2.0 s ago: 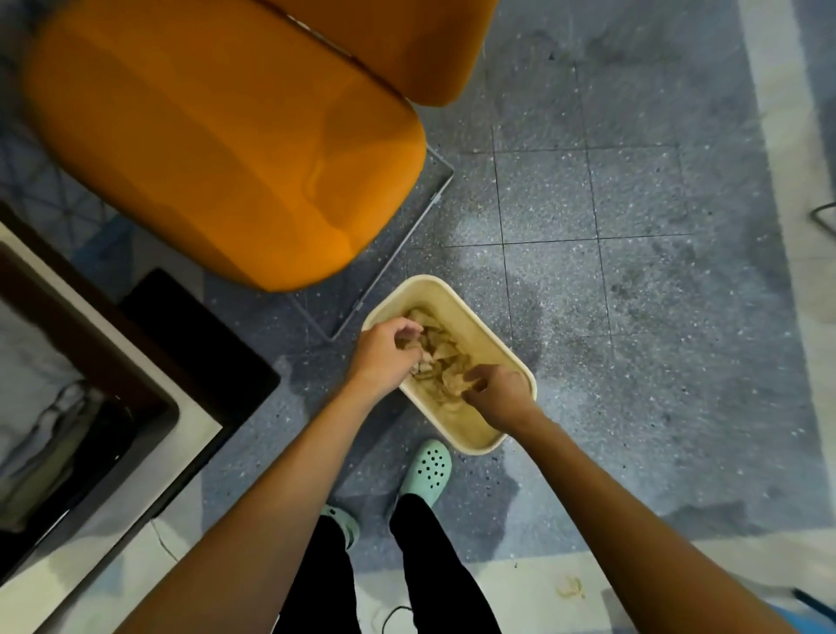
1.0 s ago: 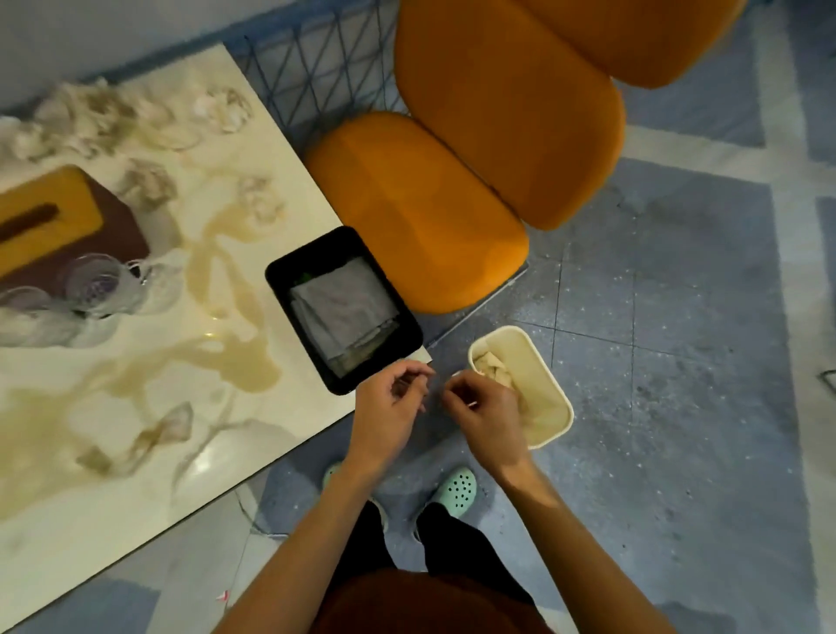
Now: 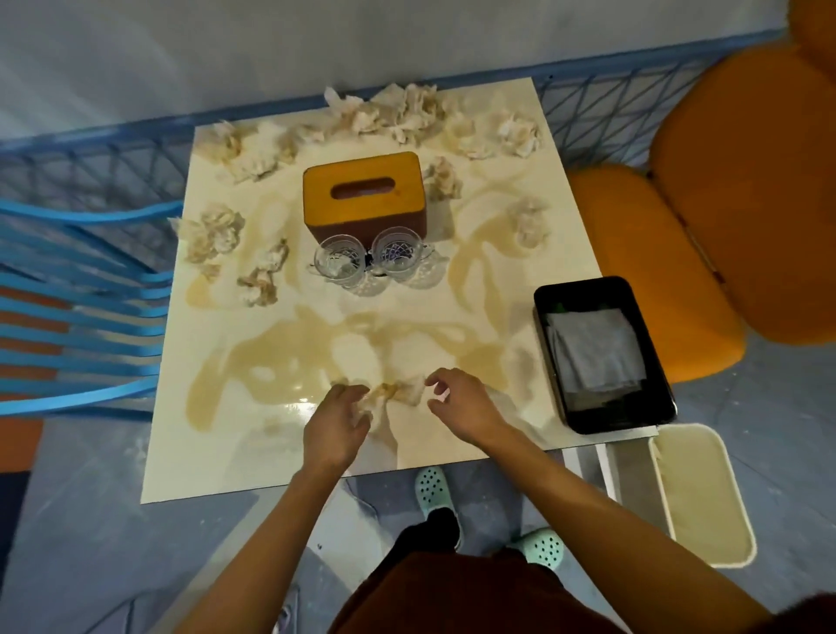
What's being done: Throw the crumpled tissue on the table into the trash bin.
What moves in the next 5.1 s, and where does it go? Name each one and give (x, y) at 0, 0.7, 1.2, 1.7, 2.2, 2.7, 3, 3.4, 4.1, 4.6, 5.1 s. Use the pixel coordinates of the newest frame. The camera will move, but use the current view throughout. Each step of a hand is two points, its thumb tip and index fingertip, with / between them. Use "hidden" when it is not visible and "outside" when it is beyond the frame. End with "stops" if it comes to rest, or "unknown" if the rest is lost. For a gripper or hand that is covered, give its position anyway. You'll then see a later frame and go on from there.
twisted stained tissue: (389, 392) (402, 374) (435, 324) (522, 248) (576, 227) (583, 221) (577, 207) (608, 238) (774, 446) (744, 502) (702, 509)
pale damp crumpled tissue: (528, 224) (528, 224) (528, 224) (528, 224) (528, 224) (528, 224) (538, 217) (579, 246) (758, 441) (735, 481) (697, 480)
left hand: (370, 416)/(369, 394) (399, 374)/(397, 371) (411, 323)/(420, 319) (497, 247)/(508, 243) (527, 239)/(534, 196) (518, 215)/(521, 215) (532, 219)/(534, 214) (586, 246)/(585, 247) (760, 423)/(790, 439) (733, 474)/(748, 472) (691, 478)/(697, 474)
right hand: (429, 401)/(426, 386) (397, 397)/(397, 374) (446, 329)/(448, 334) (537, 244)/(535, 249) (588, 226)/(582, 226) (594, 219)/(586, 218) (594, 207)/(587, 205) (608, 247)/(608, 242) (778, 450)/(779, 439) (763, 516)/(754, 504) (706, 518)/(705, 503)

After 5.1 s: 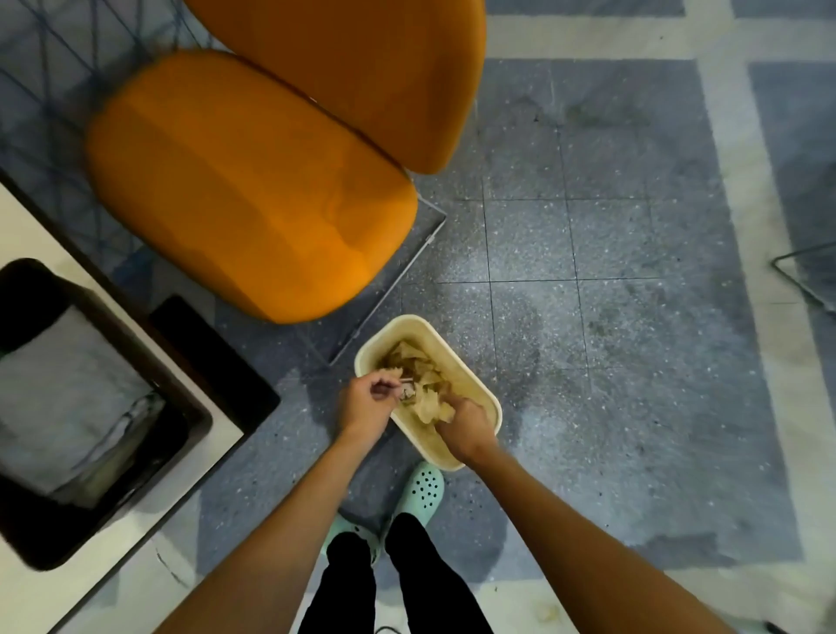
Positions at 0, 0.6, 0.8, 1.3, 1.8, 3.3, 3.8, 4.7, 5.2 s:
left hand: (397, 398)/(398, 391) (375, 423)/(384, 417) (320, 432)/(335, 426) outside/(20, 531) outside outside outside outside outside
right hand: (436, 423)/(439, 399) (419, 429)/(414, 429) (374, 441)/(365, 440) (103, 519)/(85, 523) outside outside outside outside outside

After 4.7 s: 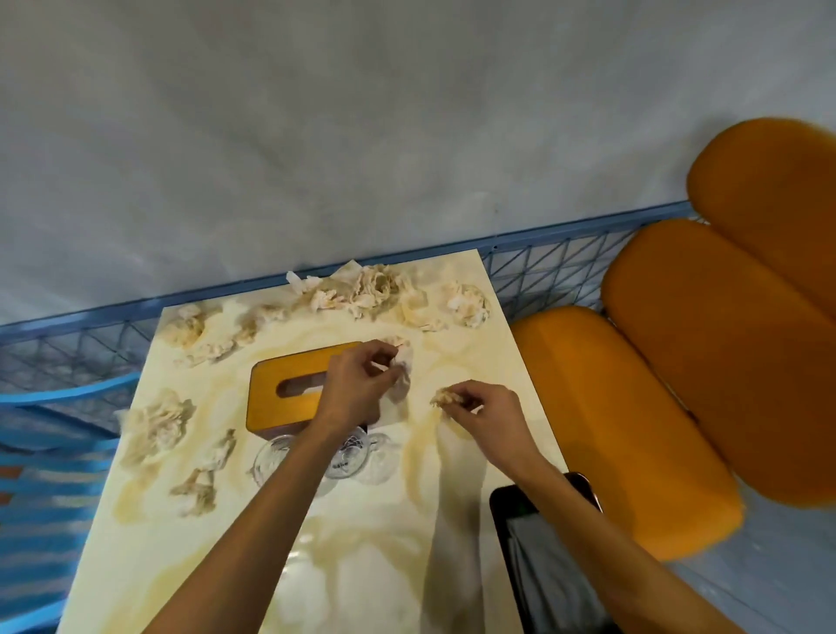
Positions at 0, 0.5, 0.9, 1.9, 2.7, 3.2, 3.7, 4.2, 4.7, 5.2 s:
brownish crumpled tissue wad: (445, 397) (519, 556) outside outside outside hidden hidden hidden hidden hidden
white tissue piece: (398, 358) (465, 538) outside outside outside stops
left hand: (400, 367)/(398, 360) (459, 536)/(459, 522) outside outside outside outside outside outside (187, 631)/(202, 622) (148, 528)/(148, 507)
right hand: (445, 405)/(441, 398) (516, 584)/(517, 553) outside outside outside outside outside outside (278, 591)/(252, 597) (185, 537)/(182, 520)

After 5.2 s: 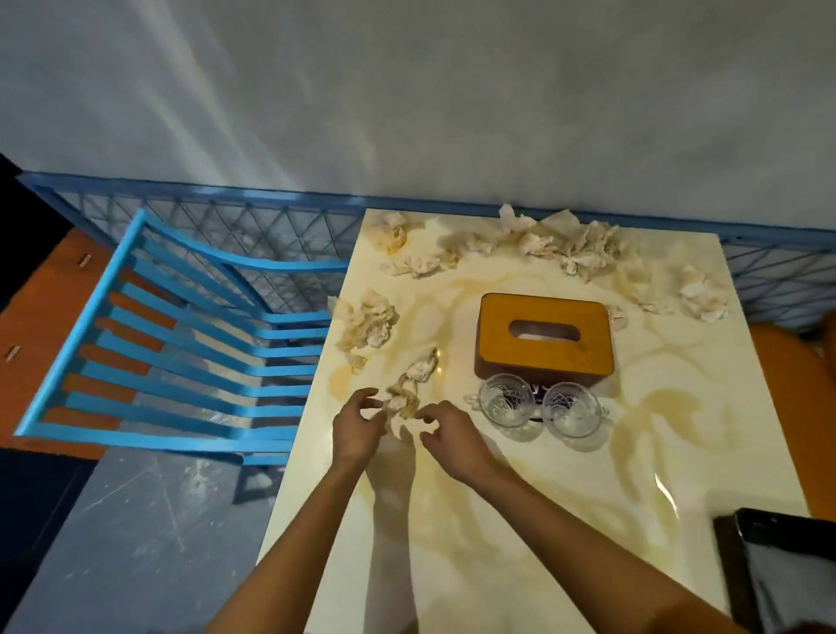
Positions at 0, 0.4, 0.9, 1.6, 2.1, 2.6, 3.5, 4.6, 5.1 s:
ragged stained tissue: (400, 401) (410, 395) (414, 404) (420, 408) (453, 439) (615, 560) outside outside outside
left hand: (380, 412)/(379, 394) (396, 388)/(400, 388) (397, 405)/(399, 388) (399, 405)/(391, 401) (423, 433)/(426, 414) (582, 559)/(602, 556) outside outside outside
right hand: (421, 434)/(413, 417) (402, 404)/(408, 381) (428, 399)/(418, 402) (436, 405)/(431, 399) (467, 435)/(461, 428) (648, 562)/(650, 568) outside outside outside

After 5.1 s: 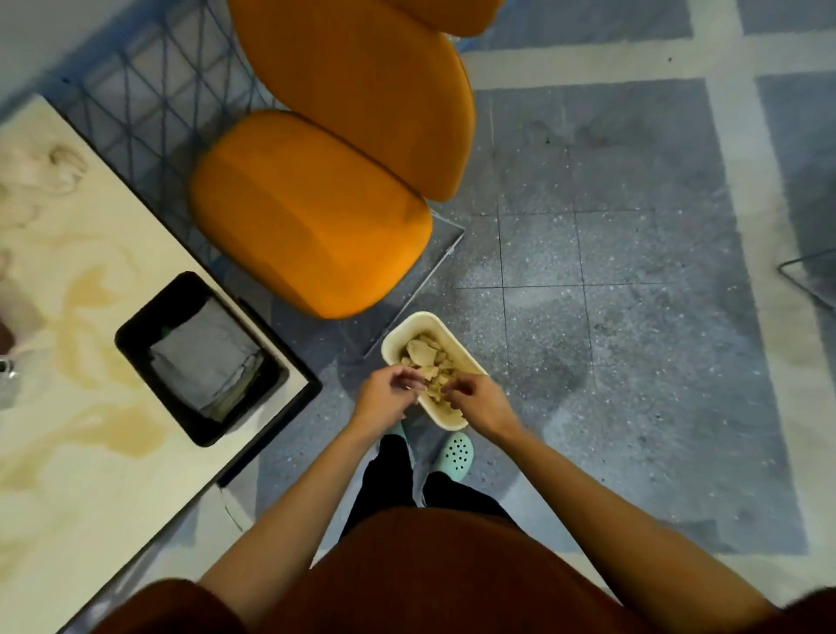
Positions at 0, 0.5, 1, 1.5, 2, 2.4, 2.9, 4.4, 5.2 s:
left hand: (415, 395)/(423, 383) (284, 426)/(284, 416) outside outside outside outside outside outside outside
right hand: (449, 396)/(443, 398) (326, 423)/(325, 432) (79, 560)/(71, 575) outside outside outside outside outside outside

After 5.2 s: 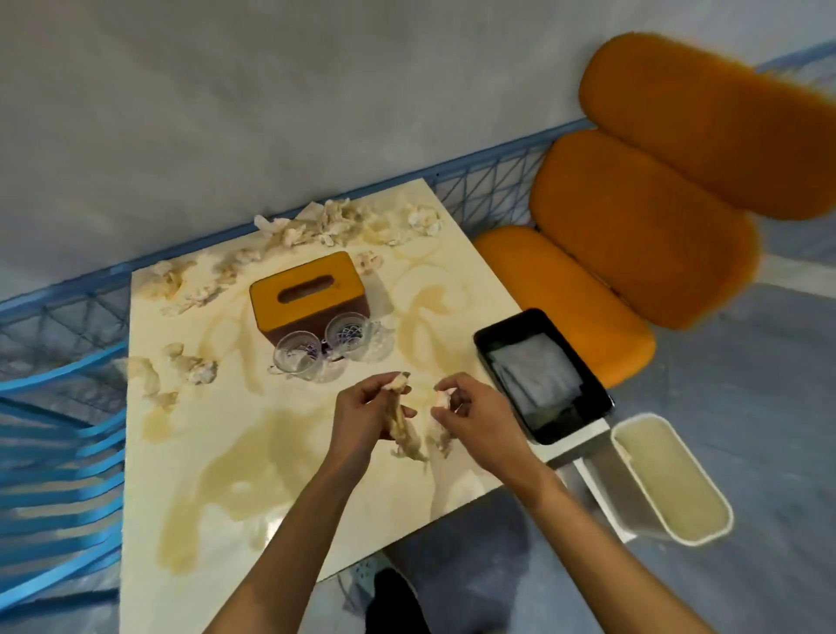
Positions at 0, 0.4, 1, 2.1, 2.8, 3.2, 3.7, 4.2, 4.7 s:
small white crumpled tissue: (441, 418) (596, 492) (706, 497) (720, 501) (665, 495) (659, 494) hidden hidden hidden
large stained crumpled tissue: (402, 421) (547, 462) (656, 455) (673, 447) (643, 468) (640, 482) hidden hidden hidden
left hand: (391, 390)/(407, 377) (548, 435)/(569, 420) (675, 438)/(686, 417) (687, 445)/(692, 431) (648, 461)/(652, 451) (653, 472)/(648, 467) (678, 463)/(690, 459) (665, 485)/(683, 477) (491, 565)/(465, 521)
right hand: (434, 407)/(435, 391) (599, 474)/(593, 465) (708, 487)/(706, 469) (723, 493)/(714, 478) (673, 491)/(663, 485) (658, 491)/(658, 485) (700, 490)/(689, 487) (680, 517)/(678, 518) (521, 569)/(504, 529)

